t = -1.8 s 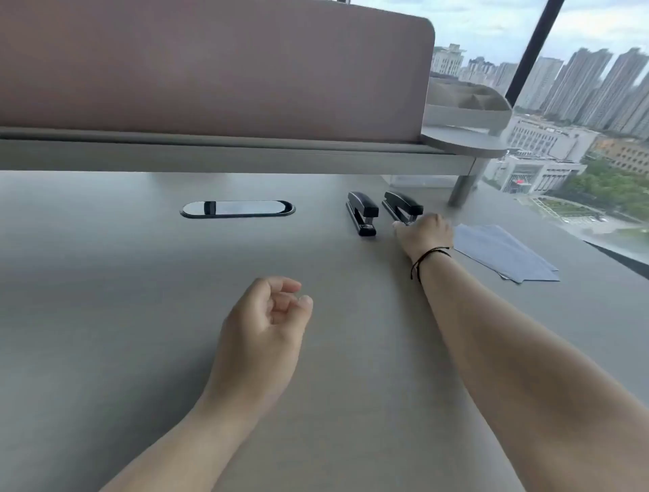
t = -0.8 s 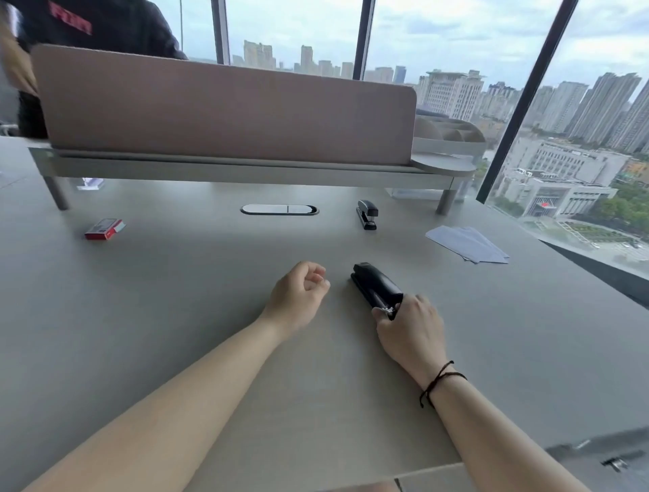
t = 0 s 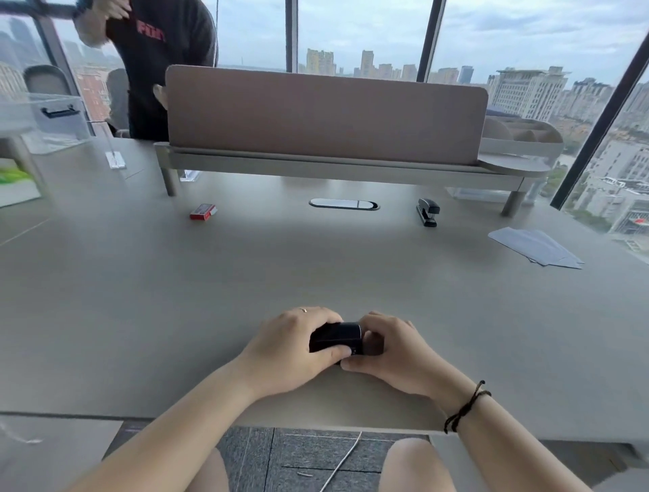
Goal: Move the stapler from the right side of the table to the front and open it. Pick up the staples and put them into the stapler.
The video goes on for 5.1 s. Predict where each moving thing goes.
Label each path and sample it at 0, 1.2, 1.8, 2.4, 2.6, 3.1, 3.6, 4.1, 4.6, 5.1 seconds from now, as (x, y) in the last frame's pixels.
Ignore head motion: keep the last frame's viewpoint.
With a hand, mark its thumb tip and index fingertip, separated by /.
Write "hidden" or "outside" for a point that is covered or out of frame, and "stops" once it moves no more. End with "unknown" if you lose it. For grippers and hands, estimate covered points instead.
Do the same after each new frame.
black stapler: (335, 339) (308, 346) (303, 346) (313, 355) stops
strip of silver staples: hidden hidden hidden (210, 207) (210, 207) (211, 208) (217, 215) (266, 235) (314, 303) (319, 331)
left hand: (349, 348)/(345, 326) (231, 348)/(229, 329) (227, 359)/(234, 323) (209, 232)/(211, 232) (194, 226)/(198, 225) (190, 221)/(193, 220) (199, 223)/(196, 220) (267, 256)/(265, 238) (313, 315)/(310, 311) (319, 343)/(316, 337)
right hand: (338, 363)/(355, 347) (343, 364)/(348, 349) (342, 368)/(344, 333) (236, 246)/(249, 235) (215, 229)/(228, 218) (208, 211)/(214, 209) (218, 216)/(221, 220) (277, 239)/(265, 249) (321, 303)/(321, 302) (328, 337)/(326, 330)

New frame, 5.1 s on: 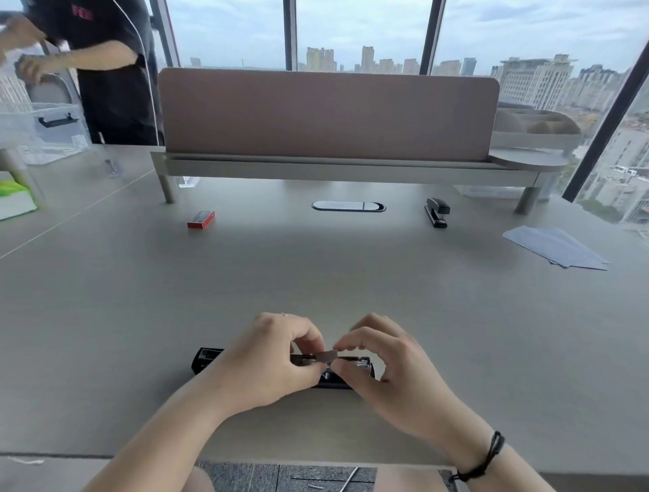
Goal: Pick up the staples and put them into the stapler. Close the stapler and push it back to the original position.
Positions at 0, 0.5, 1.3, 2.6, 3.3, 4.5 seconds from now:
black stapler: (322, 371) (322, 371) (322, 371) (322, 371) (324, 371) (308, 367)
left hand: (326, 367)/(323, 360) (313, 365)/(312, 358) (302, 373)/(308, 358) (311, 359)/(314, 357) (306, 370)/(305, 367) (236, 387)/(242, 343)
right hand: (336, 361)/(333, 353) (327, 360)/(327, 354) (327, 361)/(325, 351) (327, 363)/(327, 355) (358, 375)/(361, 366) (356, 377)/(362, 371)

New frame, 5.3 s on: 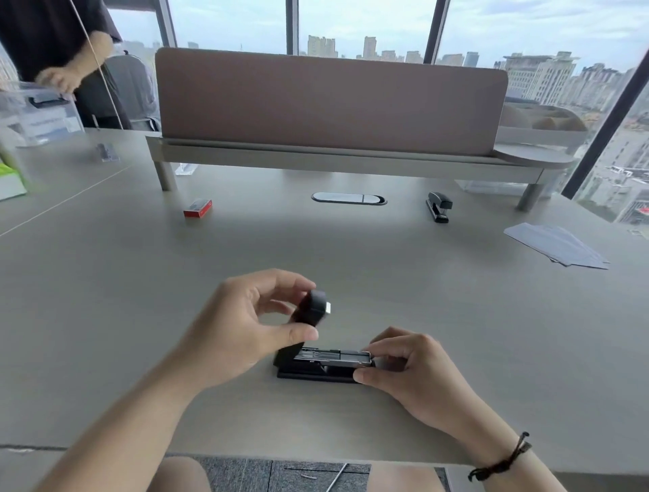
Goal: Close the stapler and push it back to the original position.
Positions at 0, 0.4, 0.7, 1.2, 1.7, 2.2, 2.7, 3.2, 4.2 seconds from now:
black stapler: (319, 357) (341, 352) (332, 354) (337, 360) (336, 360) (335, 359) (335, 359) (336, 360) (420, 262)
left hand: (315, 341)/(316, 292) (352, 368)/(357, 333) (317, 366)/(326, 338) (332, 359)/(336, 329) (327, 361)/(332, 326) (324, 365)/(334, 332) (312, 362)/(317, 345) (324, 403)/(338, 380) (419, 282)/(415, 277)
right hand: (355, 374)/(356, 366) (354, 374)/(358, 364) (352, 385)/(372, 379) (357, 371)/(366, 385) (345, 353)/(359, 382) (344, 359)/(360, 380) (358, 368)/(364, 381) (351, 409)/(347, 385) (433, 287)/(426, 279)

